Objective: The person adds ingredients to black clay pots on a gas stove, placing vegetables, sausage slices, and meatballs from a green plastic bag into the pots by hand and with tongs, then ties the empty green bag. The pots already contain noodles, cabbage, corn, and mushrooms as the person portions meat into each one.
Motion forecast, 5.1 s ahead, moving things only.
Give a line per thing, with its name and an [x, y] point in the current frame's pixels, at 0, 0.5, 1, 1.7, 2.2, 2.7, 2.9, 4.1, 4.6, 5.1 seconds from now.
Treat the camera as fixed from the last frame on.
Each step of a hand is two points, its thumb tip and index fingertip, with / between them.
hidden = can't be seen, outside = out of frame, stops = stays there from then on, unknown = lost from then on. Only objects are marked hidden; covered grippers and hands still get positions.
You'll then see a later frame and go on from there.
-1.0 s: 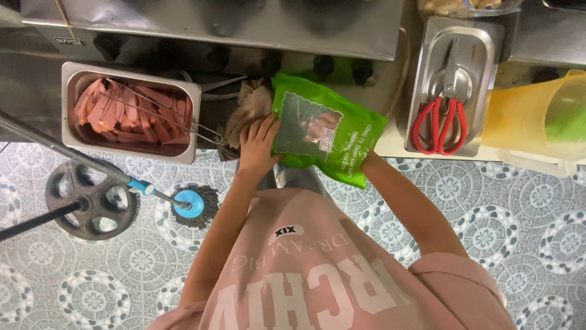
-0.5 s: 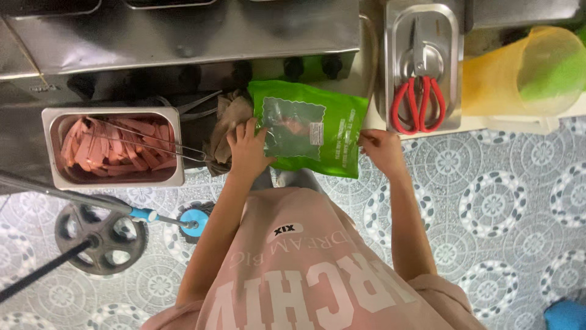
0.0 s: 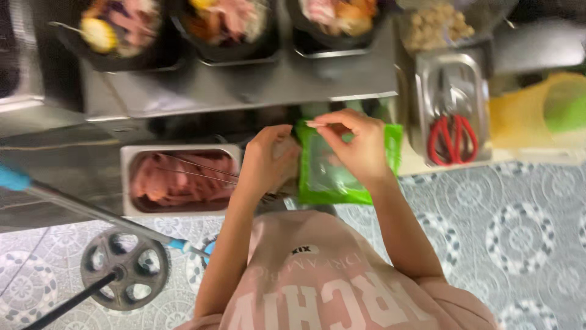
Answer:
pale pink meat slice: [315, 124] outside [145, 5] stops
left hand: [295, 148]/[285, 127] [161, 98]/[156, 94] [213, 117]/[211, 111] [350, 193]/[346, 179] [352, 186]/[346, 166] [329, 189]/[329, 159] [328, 187]/[328, 158] [300, 172]/[299, 157] [312, 167]/[307, 155] [274, 127]/[264, 115]
right hand: [319, 124]/[318, 116] [136, 11]/[128, 3] [216, 100]/[206, 81] [376, 188]/[389, 180] [383, 181]/[384, 169] [351, 163]/[347, 151] [356, 148]/[346, 144] [322, 163]/[313, 154] [383, 159]/[381, 155] [279, 100]/[279, 89]

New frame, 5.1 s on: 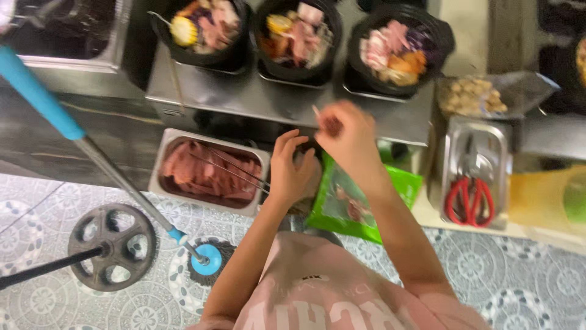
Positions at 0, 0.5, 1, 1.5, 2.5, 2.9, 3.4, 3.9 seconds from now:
green plastic bag with clear window: [362, 202] [362, 202] [362, 202] [356, 201] [572, 329] outside outside outside
small dark meat piece: [328, 122] [244, 40] hidden hidden hidden hidden hidden hidden
left hand: [310, 152]/[304, 139] [249, 112]/[245, 103] [361, 214]/[360, 198] [371, 242]/[384, 212] [521, 304]/[520, 297] outside outside outside
right hand: [323, 129]/[327, 120] [250, 45]/[247, 30] [384, 214]/[389, 215] [377, 232]/[377, 233] outside outside outside outside

